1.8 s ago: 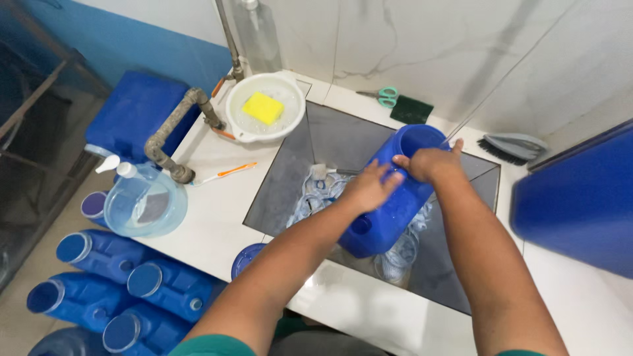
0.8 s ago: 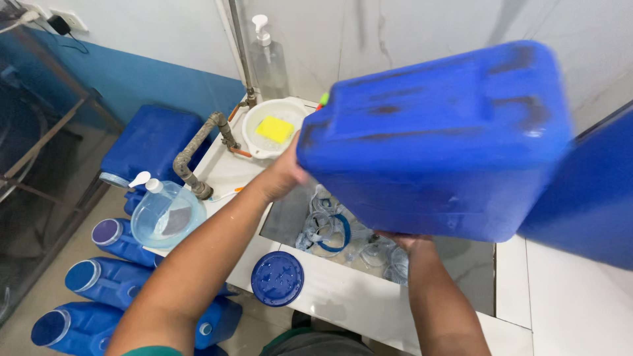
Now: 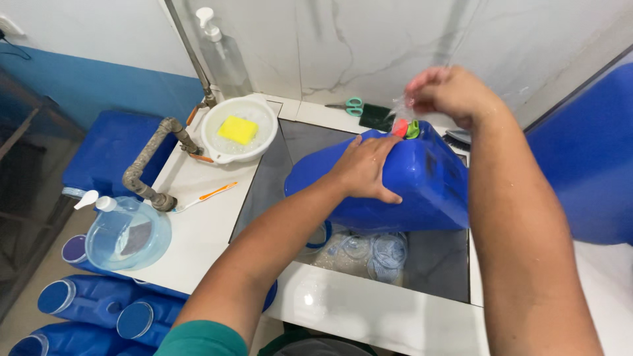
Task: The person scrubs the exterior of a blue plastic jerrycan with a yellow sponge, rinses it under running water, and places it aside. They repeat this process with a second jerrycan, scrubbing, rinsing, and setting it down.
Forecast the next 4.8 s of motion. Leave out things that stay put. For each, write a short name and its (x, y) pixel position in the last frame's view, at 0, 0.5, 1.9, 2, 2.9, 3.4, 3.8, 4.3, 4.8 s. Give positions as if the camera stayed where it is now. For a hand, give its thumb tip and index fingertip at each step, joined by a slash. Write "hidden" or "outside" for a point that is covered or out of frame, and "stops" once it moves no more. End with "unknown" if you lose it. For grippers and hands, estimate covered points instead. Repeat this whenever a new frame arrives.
dark blue jerrycan with red and green tap: (386, 186) (396, 191) (366, 233) (382, 236) (352, 235) (359, 234) (341, 189) (344, 186) (346, 184)
yellow sponge with green scouring side: (238, 130) (238, 130) (238, 130) (238, 130) (261, 140) (287, 111) (356, 111) (389, 106) (391, 103)
left hand: (396, 203)/(398, 139) (390, 205)/(404, 138) (377, 267)/(383, 217) (380, 277)/(385, 230) (355, 273)/(357, 216) (375, 262)/(369, 202) (361, 200)/(371, 144) (356, 195)/(370, 140) (356, 195)/(367, 140)
right hand: (424, 88)/(421, 82) (405, 131)/(398, 132) (277, 140)/(281, 131) (265, 143)/(268, 130) (273, 155)/(283, 135) (313, 117)/(316, 101) (395, 131)/(377, 107) (407, 121)/(393, 112) (409, 121)/(397, 112)

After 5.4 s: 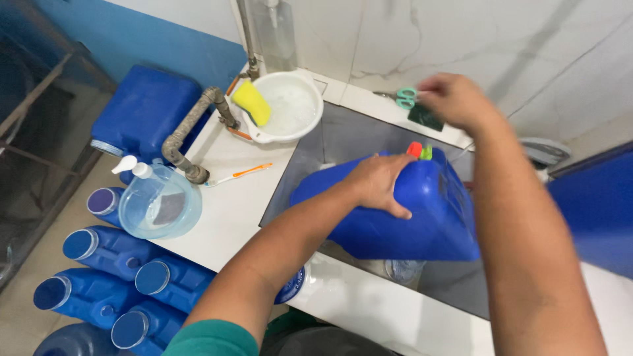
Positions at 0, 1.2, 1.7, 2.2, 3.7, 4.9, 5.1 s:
dark blue jerrycan with red and green tap: (391, 211) (406, 182) (406, 189) (401, 175) (435, 181) (428, 186) (426, 187)
left hand: (406, 218)/(414, 159) (423, 201)/(439, 139) (420, 207)/(439, 148) (391, 176)/(390, 113) (441, 200)/(449, 132) (444, 200)/(456, 133) (441, 201)/(458, 132)
right hand: (419, 99)/(421, 89) (450, 113)/(460, 110) (441, 126)/(443, 118) (489, 169)/(473, 185) (470, 96)/(467, 98) (460, 99)/(454, 105) (454, 107)/(452, 112)

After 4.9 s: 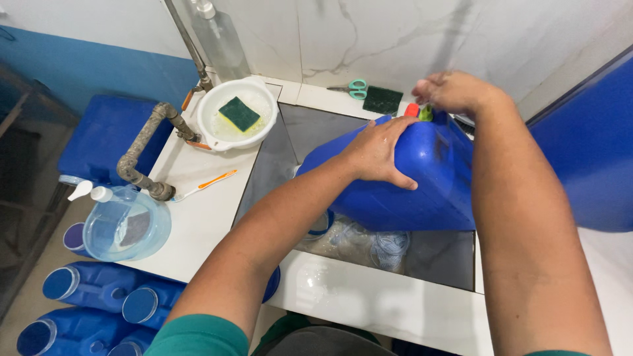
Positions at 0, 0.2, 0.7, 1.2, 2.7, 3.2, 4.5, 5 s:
dark blue jerrycan with red and green tap: (396, 176) (394, 177) (399, 181) (392, 171) (463, 220) outside (587, 262) (587, 262)
round dark blue lid: (272, 283) (272, 283) (272, 283) hidden hidden hidden (273, 282) (396, 152)
left hand: (412, 187)/(416, 121) (409, 189)/(417, 120) (402, 189)/(411, 123) (403, 171)/(397, 105) (376, 157)/(379, 113) (623, 234)/(623, 190) (283, 317)/(263, 254) (313, 270)/(287, 231)
right hand: (418, 88)/(415, 95) (413, 97)/(413, 102) (412, 107)/(405, 98) (429, 84)/(423, 75) (620, 275)/(551, 214) outside (273, 280)/(277, 253) (406, 130)/(410, 127)

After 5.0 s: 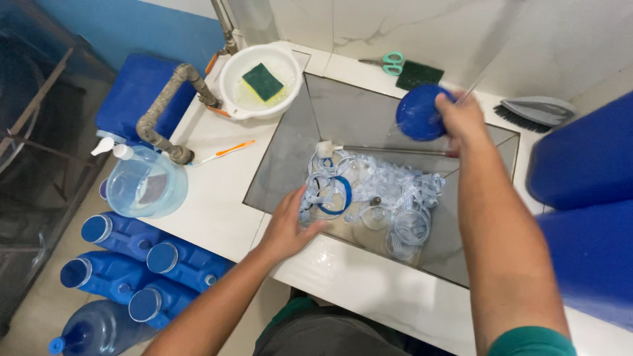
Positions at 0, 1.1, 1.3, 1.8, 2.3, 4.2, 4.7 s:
round dark blue lid: (425, 113) (482, 90) (482, 100) (486, 80) (458, 82) outside outside
left hand: (324, 226)/(302, 186) (495, 89)/(485, 68) (494, 92)/(465, 82) (437, 53)/(484, 67) (436, 86)/(439, 81) outside outside
right hand: (436, 96)/(440, 94) (530, 70)/(466, 62) (533, 70)/(465, 72) (480, 64)/(524, 50) (464, 53)/(491, 56) outside outside

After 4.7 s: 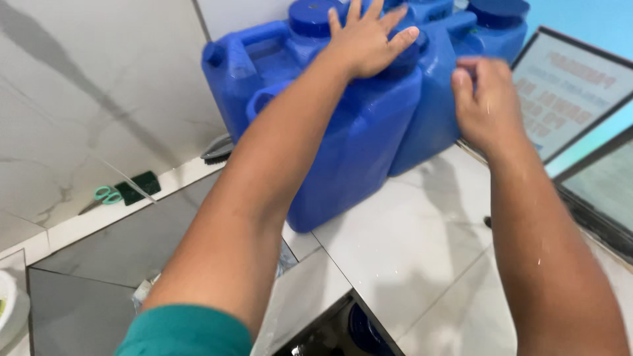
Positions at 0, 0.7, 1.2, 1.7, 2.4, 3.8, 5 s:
blue jerrycan with yellow lettering and sealed cap: hidden hidden hidden hidden hidden outside (129, 270)
left hand: (418, 31)/outside outside/(274, 352) outside outside outside outside (57, 310)/(17, 308)

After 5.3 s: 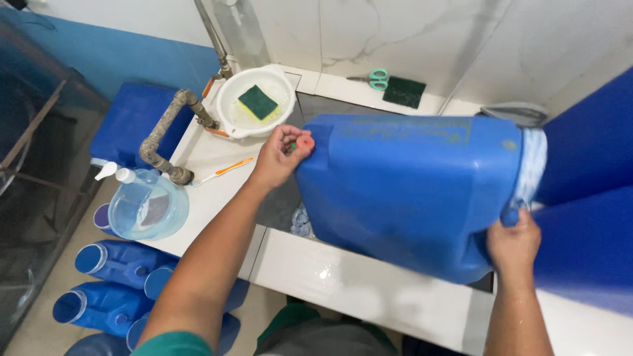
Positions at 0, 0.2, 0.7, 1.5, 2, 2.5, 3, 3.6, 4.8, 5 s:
yellow sponge with green scouring side: (257, 103) (257, 103) (257, 103) (234, 86) (268, 71) (396, 89) (400, 87) (400, 110) (418, 103) (356, 109)
blue jerrycan with yellow lettering and sealed cap: (410, 190) (402, 197) (371, 181) (358, 184) (344, 180) (374, 155) (380, 165) (374, 177) (354, 175) (343, 163)
left hand: (310, 147)/(301, 128) (329, 142)/(318, 120) (374, 186)/(361, 166) (362, 211)/(360, 186) (353, 193)/(350, 168) (392, 160)/(386, 144) (393, 161)/(389, 143) (378, 182)/(376, 152) (307, 132)/(293, 114) (283, 124)/(272, 108)
right hand: (491, 207)/(499, 205) (464, 194)/(485, 194) (443, 110)/(441, 105) (277, 113)/(288, 93) (310, 93)/(328, 83) (404, 126)/(428, 105) (416, 129)/(416, 113) (416, 118)/(418, 116) (399, 122)/(406, 109) (371, 141)/(368, 118)

